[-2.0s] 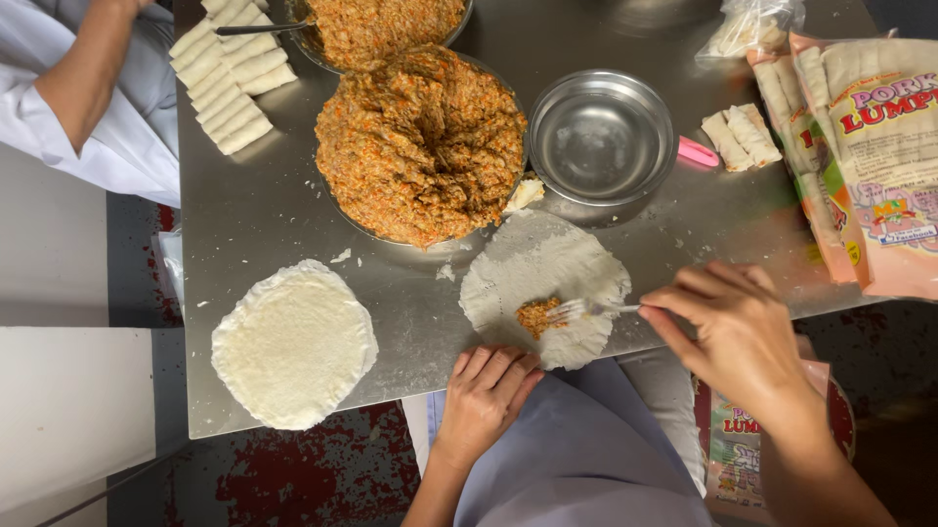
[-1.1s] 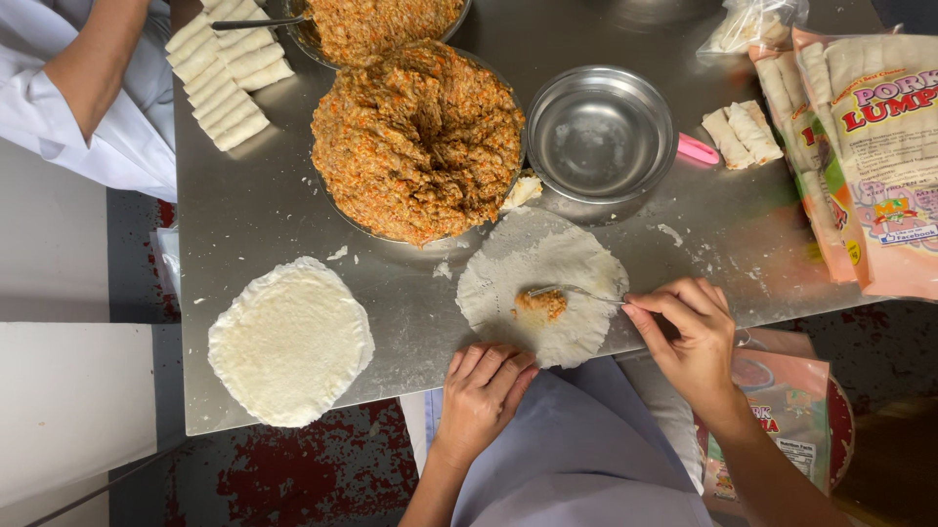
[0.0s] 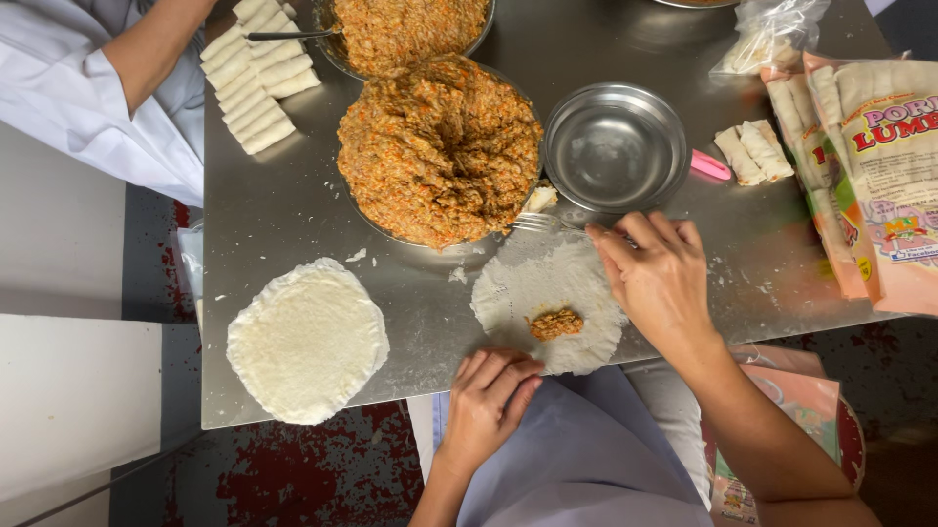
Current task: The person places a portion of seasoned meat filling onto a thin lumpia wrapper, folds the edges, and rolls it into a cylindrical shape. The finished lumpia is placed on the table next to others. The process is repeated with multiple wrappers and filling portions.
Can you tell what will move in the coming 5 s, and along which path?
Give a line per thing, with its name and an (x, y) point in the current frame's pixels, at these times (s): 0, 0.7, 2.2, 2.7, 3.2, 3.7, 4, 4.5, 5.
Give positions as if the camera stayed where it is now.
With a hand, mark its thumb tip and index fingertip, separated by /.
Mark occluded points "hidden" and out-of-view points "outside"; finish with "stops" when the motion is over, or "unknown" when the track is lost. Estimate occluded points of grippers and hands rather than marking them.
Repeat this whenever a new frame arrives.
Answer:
metal fork: (564, 224) (556, 263) (526, 173) stops
lumpia wrapper made into a roll: (548, 302) (562, 297) (539, 279) (555, 268) (546, 266) (551, 276) (548, 277) (556, 274) (545, 273)
left hand: (544, 380)/(542, 367) (502, 302)/(482, 253) (551, 363)/(546, 338) (553, 327)/(545, 307) (546, 309)/(542, 297) (534, 364)/(514, 308) (526, 344)/(519, 306) (523, 331)/(536, 312) (548, 324)/(547, 304)
right hand: (601, 246)/(591, 230) (598, 268)/(584, 255) (561, 314)/(567, 305) (568, 334)/(559, 308) (557, 321)/(560, 302) (572, 359)/(585, 297) (583, 339)/(581, 289) (598, 319)/(585, 294) (567, 312)/(563, 297)

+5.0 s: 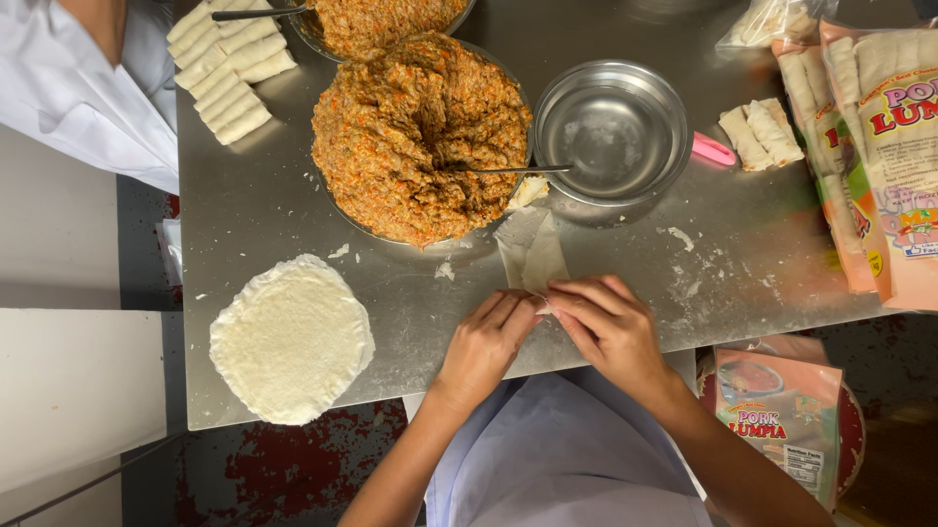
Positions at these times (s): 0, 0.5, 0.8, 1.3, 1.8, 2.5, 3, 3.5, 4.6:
lumpia wrapper made into a roll: (535, 266) (535, 275) (526, 278) (527, 277) (529, 273) (528, 255) (532, 240) (538, 282) (647, 341)
left hand: (539, 319)/(537, 300) (559, 327)/(541, 259) (537, 318)/(532, 285) (528, 275)/(522, 267) (528, 294)/(520, 270) (529, 269)/(518, 244) (514, 260)/(520, 234) (537, 288)/(529, 262) (511, 352)/(497, 306)
right hand: (559, 308)/(553, 292) (565, 304)/(553, 285) (552, 322)/(542, 301) (537, 296)/(539, 276) (537, 287)/(539, 265) (541, 244)/(544, 235) (556, 246)/(552, 229) (559, 276)/(555, 267) (630, 340)/(630, 321)

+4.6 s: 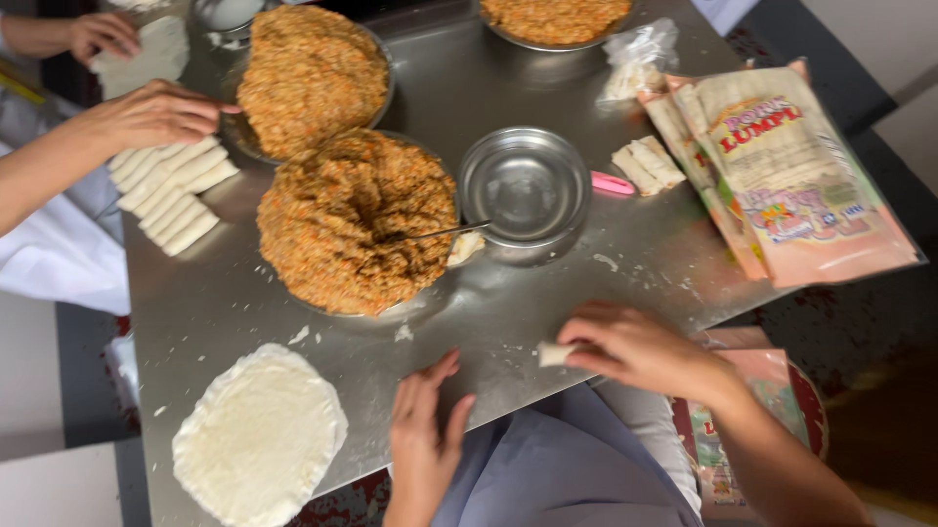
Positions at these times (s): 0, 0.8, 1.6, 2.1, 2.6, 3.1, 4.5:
lumpia wrapper made into a roll: (561, 353) (648, 274) (640, 280) (630, 296) stops
stack of lumpia wrappers: (258, 435) (264, 441) (265, 430) (277, 412) (339, 395) stops
left hand: (468, 396)/(447, 354) (196, 452)/(175, 467) (188, 456)/(175, 470) (202, 439)/(174, 427) (299, 431)/(262, 398) (328, 499)/(301, 472) (343, 478)/(317, 472)
right hand: (573, 363)/(570, 345) (645, 293)/(658, 258) (634, 296)/(653, 248) (521, 358)/(503, 352) (402, 460)/(368, 438) (351, 498)/(334, 483) (336, 460)/(342, 455)

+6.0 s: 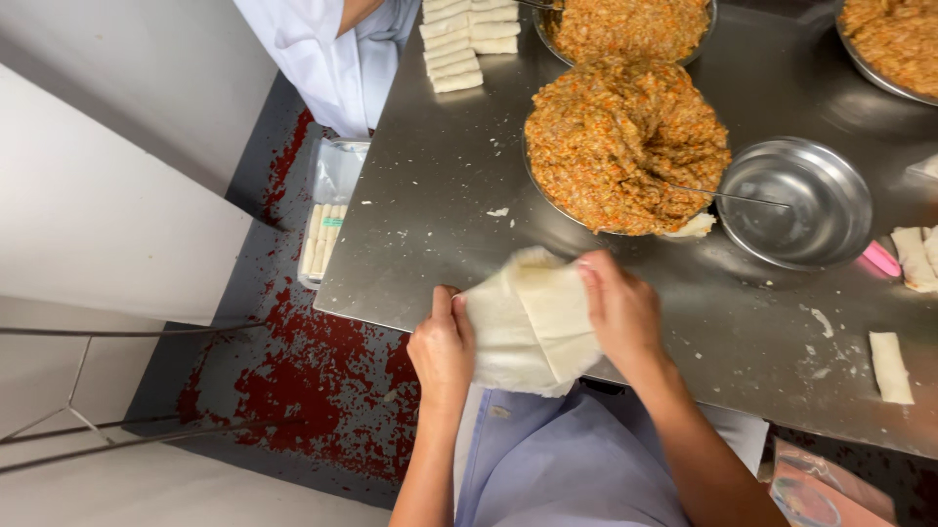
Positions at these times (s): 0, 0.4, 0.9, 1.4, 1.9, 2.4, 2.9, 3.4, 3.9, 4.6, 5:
stack of lumpia wrappers: (506, 334) (493, 294) stops
thin round lumpia wrapper: (561, 310) (841, 362) (653, 334) (654, 333) (648, 334) (659, 336) (640, 351) (637, 349) (624, 360) (599, 346) (602, 349)
left hand: (458, 291)/(457, 300) (436, 254)/(429, 271) (592, 362)/(585, 322) (588, 354)/(582, 325) (587, 351)/(575, 328) (578, 358)/(579, 352) (591, 317)/(598, 311) (601, 334)/(591, 320) (600, 315)/(600, 316) (595, 303)/(588, 298) (585, 311)/(570, 296)
right hand: (582, 266)/(586, 263) (898, 357)/(887, 358) (601, 360)/(589, 318) (596, 350)/(598, 338) (601, 355)/(599, 339) (632, 332)/(620, 323) (674, 313)/(677, 306) (654, 308)/(649, 293) (635, 337)/(657, 319) (669, 324)/(674, 315) (658, 306)/(657, 300)

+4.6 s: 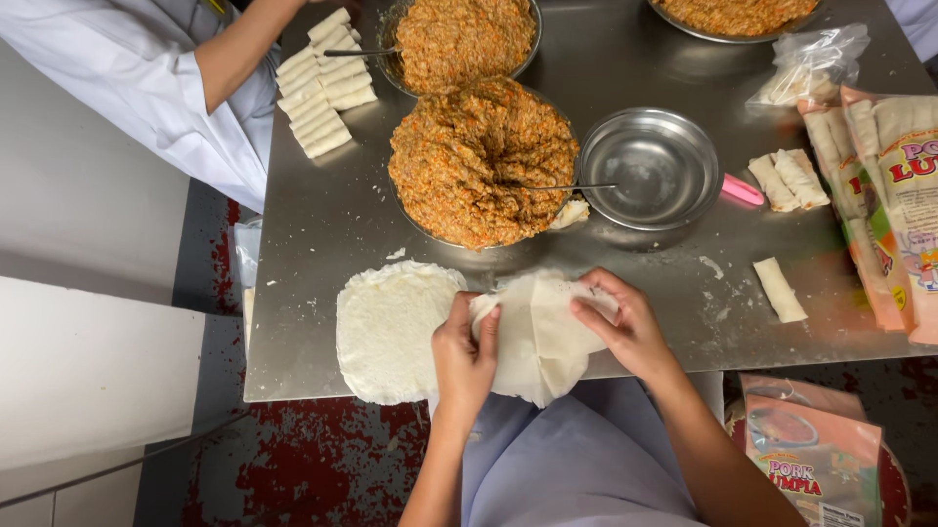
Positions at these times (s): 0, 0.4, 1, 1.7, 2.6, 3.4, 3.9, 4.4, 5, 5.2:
stack of lumpia wrappers: (399, 331) (399, 331) (399, 331) (399, 331) (383, 310) (393, 311) stops
thin round lumpia wrapper: (513, 344) (508, 349) (538, 326) (544, 315) (488, 410) (593, 311) (576, 322) (582, 321) (571, 322) (579, 329)
thin round lumpia wrapper: (572, 315) (570, 315) (638, 292) hidden hidden hidden hidden hidden hidden hidden
left hand: (496, 306)/(491, 303) (481, 320)/(464, 310) (505, 281)/(494, 283) (518, 312)/(503, 291) (323, 311)/(318, 276) (534, 379)/(533, 339) (543, 385)/(507, 332) (530, 381)/(504, 339) (534, 346)/(528, 327) (534, 356)/(538, 338)
right hand: (569, 302)/(574, 292) (555, 288)/(555, 282) (666, 267)/(670, 268) (546, 346)/(527, 314) (519, 420)/(510, 415) (590, 409)/(582, 363) (560, 415)/(545, 373) (566, 350)/(582, 350) (571, 332)/(578, 303) (575, 305)/(571, 290)

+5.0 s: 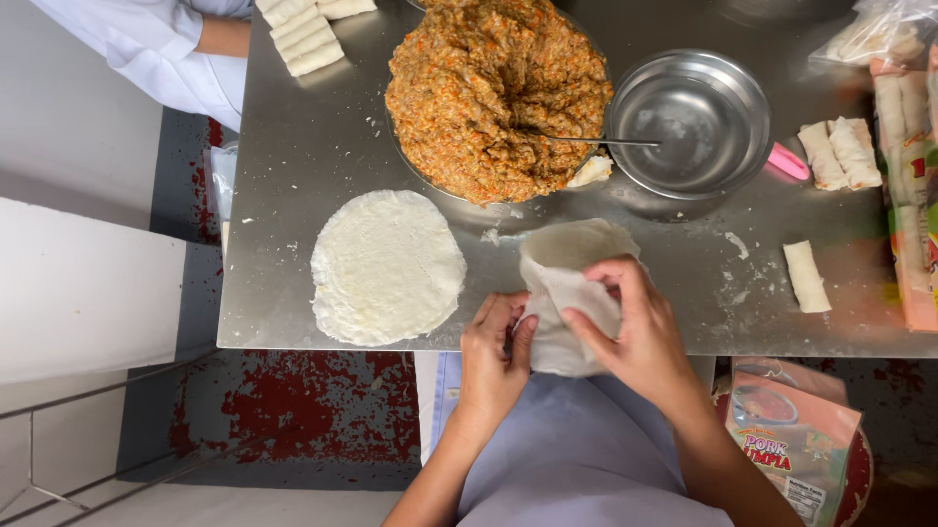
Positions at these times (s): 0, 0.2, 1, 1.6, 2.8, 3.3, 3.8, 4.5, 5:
thin round lumpia wrapper: (577, 296) (584, 303) (577, 325) (566, 327) (575, 290) (450, 341) (418, 427) (598, 299) (615, 330)
thin round lumpia wrapper: hidden hidden hidden (627, 306) (775, 313) (704, 333) (402, 264) (402, 272) (402, 272)
left hand: (534, 316)/(531, 297) (533, 327)/(540, 309) (531, 291)/(531, 290) (558, 257)/(546, 255) (527, 235)/(518, 239) (420, 306)/(425, 271) (403, 396)/(410, 350) (552, 379)/(559, 334) (592, 350)/(577, 337)
right hand: (576, 306)/(588, 277) (583, 278)/(581, 260) (591, 267)/(595, 259) (656, 254)/(653, 251) (853, 292)/(849, 291) (718, 288)/(711, 282) (433, 340)/(393, 309) (631, 350)/(636, 309) (659, 348)/(663, 331)

